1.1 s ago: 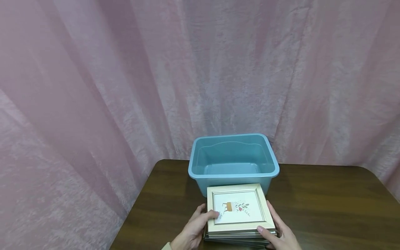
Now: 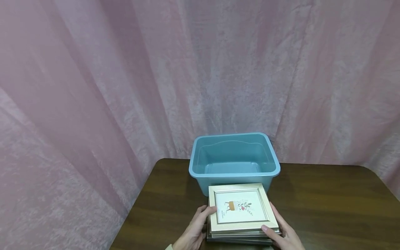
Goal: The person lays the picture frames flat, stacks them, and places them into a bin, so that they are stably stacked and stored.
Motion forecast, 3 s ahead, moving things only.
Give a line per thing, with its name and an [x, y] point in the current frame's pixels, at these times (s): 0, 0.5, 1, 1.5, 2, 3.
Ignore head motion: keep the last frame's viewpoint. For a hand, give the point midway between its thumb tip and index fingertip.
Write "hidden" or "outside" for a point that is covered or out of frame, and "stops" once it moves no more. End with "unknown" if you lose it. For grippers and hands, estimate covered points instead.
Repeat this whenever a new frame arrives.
right hand: [262, 210] [263, 211] [265, 209] [269, 212] [271, 214] [276, 210]

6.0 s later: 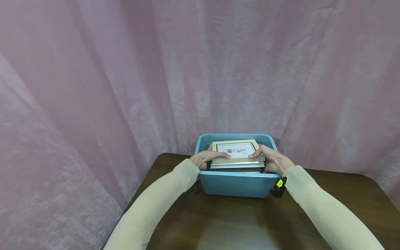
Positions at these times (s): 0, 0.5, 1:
right hand: [248, 151] [249, 160] [248, 163]

